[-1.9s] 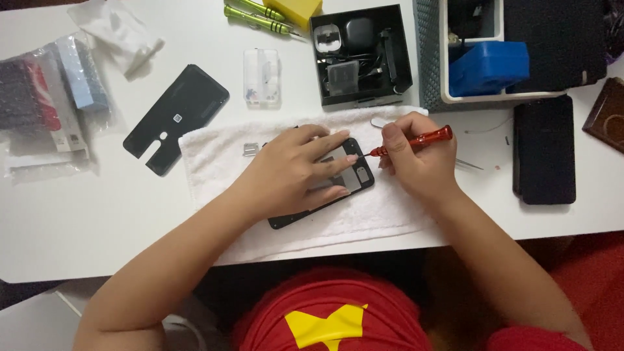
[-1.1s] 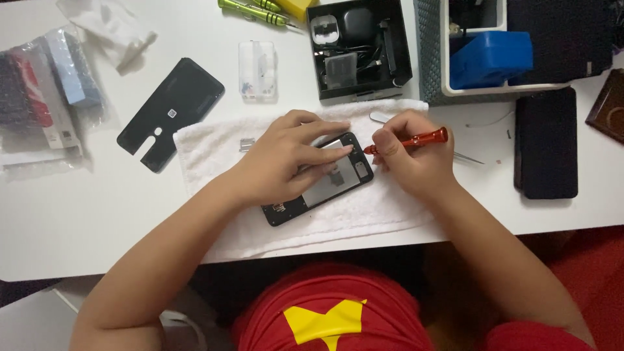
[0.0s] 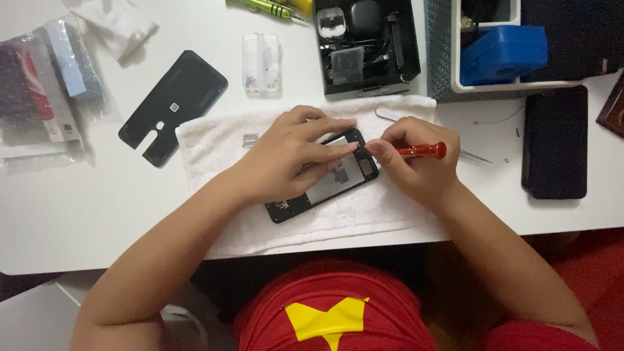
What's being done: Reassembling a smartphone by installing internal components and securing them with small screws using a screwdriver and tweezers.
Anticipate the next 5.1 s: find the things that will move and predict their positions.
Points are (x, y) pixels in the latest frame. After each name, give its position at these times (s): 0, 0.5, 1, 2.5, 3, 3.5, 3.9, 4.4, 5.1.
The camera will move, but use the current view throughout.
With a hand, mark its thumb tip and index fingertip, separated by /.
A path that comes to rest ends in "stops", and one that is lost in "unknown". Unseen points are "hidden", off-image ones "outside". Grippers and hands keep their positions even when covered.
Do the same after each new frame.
red precision screwdriver: (408, 152) (397, 148) (374, 135) hidden hidden hidden hidden (367, 120) (367, 135)
left hand: (338, 163)/(354, 151) (338, 153)/(355, 136) (392, 153)/(362, 140) (351, 150)/(361, 148) (353, 139)/(344, 152) (331, 148)/(345, 159) (323, 110)/(346, 106) (247, 72)/(261, 60) (243, 75)/(259, 63)
right hand: (372, 138)/(384, 146) (357, 137)/(382, 150) (368, 126)/(378, 150) (376, 121)/(386, 141) (354, 138)/(380, 136) (352, 135)/(396, 140) (351, 135)/(390, 145) (341, 116)/(369, 137) (342, 130)/(365, 145)

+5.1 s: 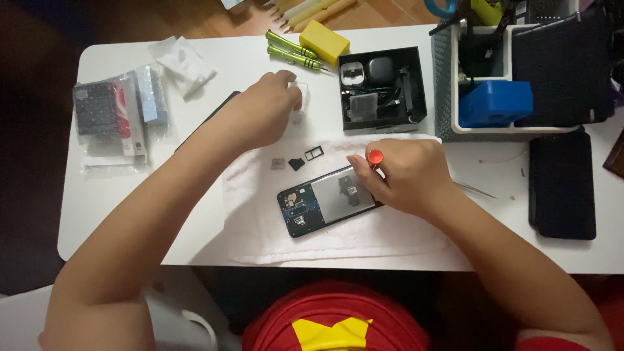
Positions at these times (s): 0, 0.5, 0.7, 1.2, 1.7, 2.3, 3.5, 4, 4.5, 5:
small clear plastic screw box: (297, 103) (295, 106) (294, 104) (295, 105) (295, 105) (295, 105) (296, 105) (293, 105) (288, 106) (285, 107)
left hand: (279, 110)/(293, 102) (285, 110)/(294, 106) (288, 109)/(296, 105) (281, 112)/(294, 110) (280, 107)/(295, 112) (289, 109)/(293, 109) (274, 115)/(286, 105) (282, 109)/(287, 109) (280, 113)/(289, 111) (268, 126)/(272, 119)

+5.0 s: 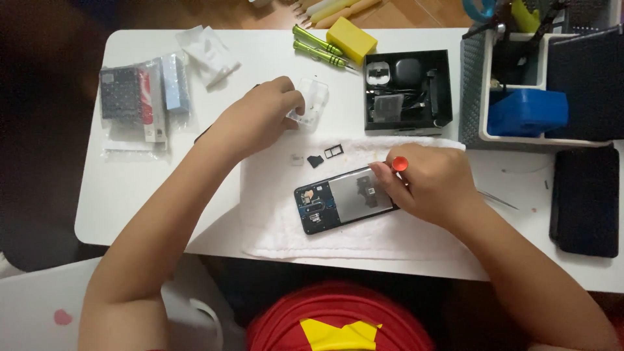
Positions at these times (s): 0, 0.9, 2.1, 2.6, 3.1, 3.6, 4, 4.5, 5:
red precision screwdriver: (400, 168) (458, 163) (443, 162) stops
left hand: (290, 122)/(293, 115) (374, 180)/(373, 179) (386, 206)/(392, 193) (389, 213)/(398, 191) (391, 218)/(402, 189) (387, 217)/(395, 190) (386, 214)/(386, 194) (384, 209)/(388, 191) (384, 212)/(390, 191)
right hand: (377, 162)/(393, 175) (462, 143)/(435, 168) (441, 147)/(423, 166) (445, 146)/(424, 166) (442, 147)/(423, 168) (441, 145)/(423, 168) (439, 146)/(422, 170) stops

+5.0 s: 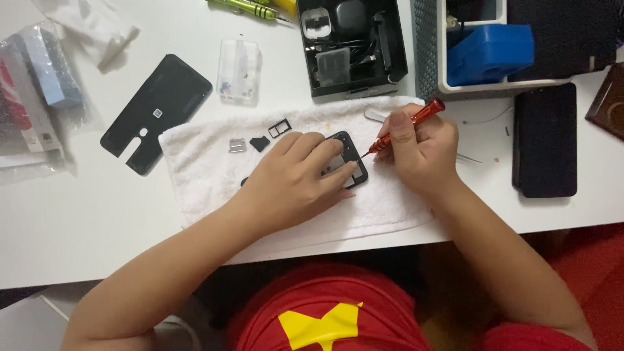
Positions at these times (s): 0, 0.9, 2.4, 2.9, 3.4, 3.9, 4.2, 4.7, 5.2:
red precision screwdriver: (403, 128) (401, 131) (403, 127) (403, 130) (402, 135) (397, 149) (398, 152) (390, 139) hidden
left hand: (348, 191)/(350, 167) (350, 195)/(353, 174) (350, 186)/(354, 163) (349, 185)/(352, 164) (349, 173)/(341, 169) (342, 165)/(342, 162) (339, 163)/(344, 151) (386, 142)/(389, 137) (379, 162)/(369, 156)
right hand: (394, 110)/(381, 137) (394, 109)/(383, 141) (397, 110)/(386, 134) (394, 117)/(382, 133) (391, 122)/(380, 136) (383, 141)/(380, 154) (379, 148)/(376, 154) (354, 175)/(376, 155) (380, 145)/(414, 158)

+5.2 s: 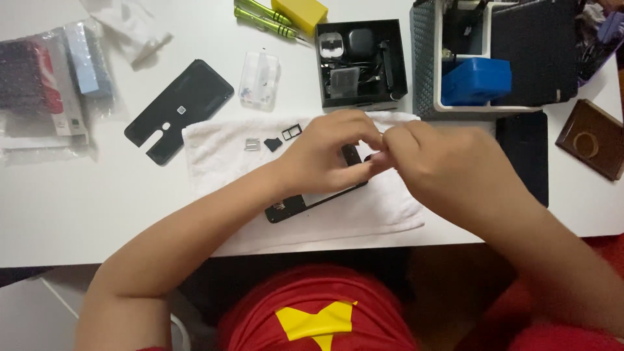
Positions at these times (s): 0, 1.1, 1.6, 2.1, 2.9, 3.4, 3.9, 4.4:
small clear plastic screw box: (259, 79) (259, 79) (259, 79) (259, 79) (268, 73) (275, 79) (275, 92) (274, 91)
left hand: (387, 160)/(379, 153) (378, 157)/(374, 156) (374, 163)/(382, 162) (263, 81)/(279, 72) (248, 101)/(258, 85) (249, 105)/(257, 90) (265, 112)/(265, 109) (267, 105)/(265, 106)
right hand: (387, 147)/(415, 159) (379, 152)/(396, 143) (368, 162)/(386, 148) (344, 138)/(377, 146) (341, 143)/(368, 159) (338, 152)/(363, 161) stops

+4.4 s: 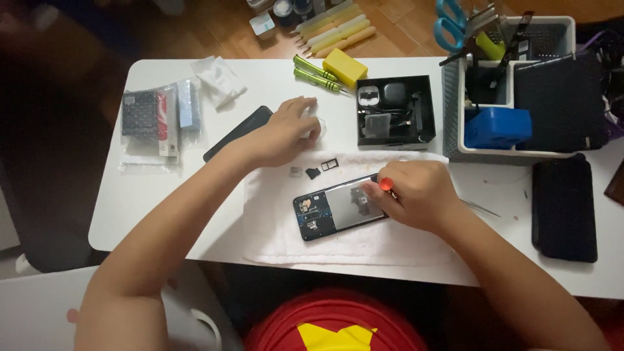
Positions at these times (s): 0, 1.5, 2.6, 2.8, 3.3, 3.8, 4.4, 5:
red precision screwdriver: hidden (420, 174) (434, 170) (430, 172) (426, 173) (422, 175) (414, 177) (414, 177)
small clear plastic screw box: (317, 131) (303, 131) stops
left hand: (310, 141)/(308, 142) (373, 189)/(373, 189) (386, 230)/(378, 196) (389, 227)/(376, 194) (386, 227)/(377, 194) (385, 223)/(382, 193) (370, 201)/(379, 191) (374, 208)/(385, 200)
right hand: (364, 182)/(387, 194) (407, 156)/(403, 179) (428, 147)/(418, 169) (418, 150)/(417, 175) (415, 151)/(413, 176) (408, 156)/(406, 175) (398, 162)/(396, 177) (395, 164)/(394, 175)

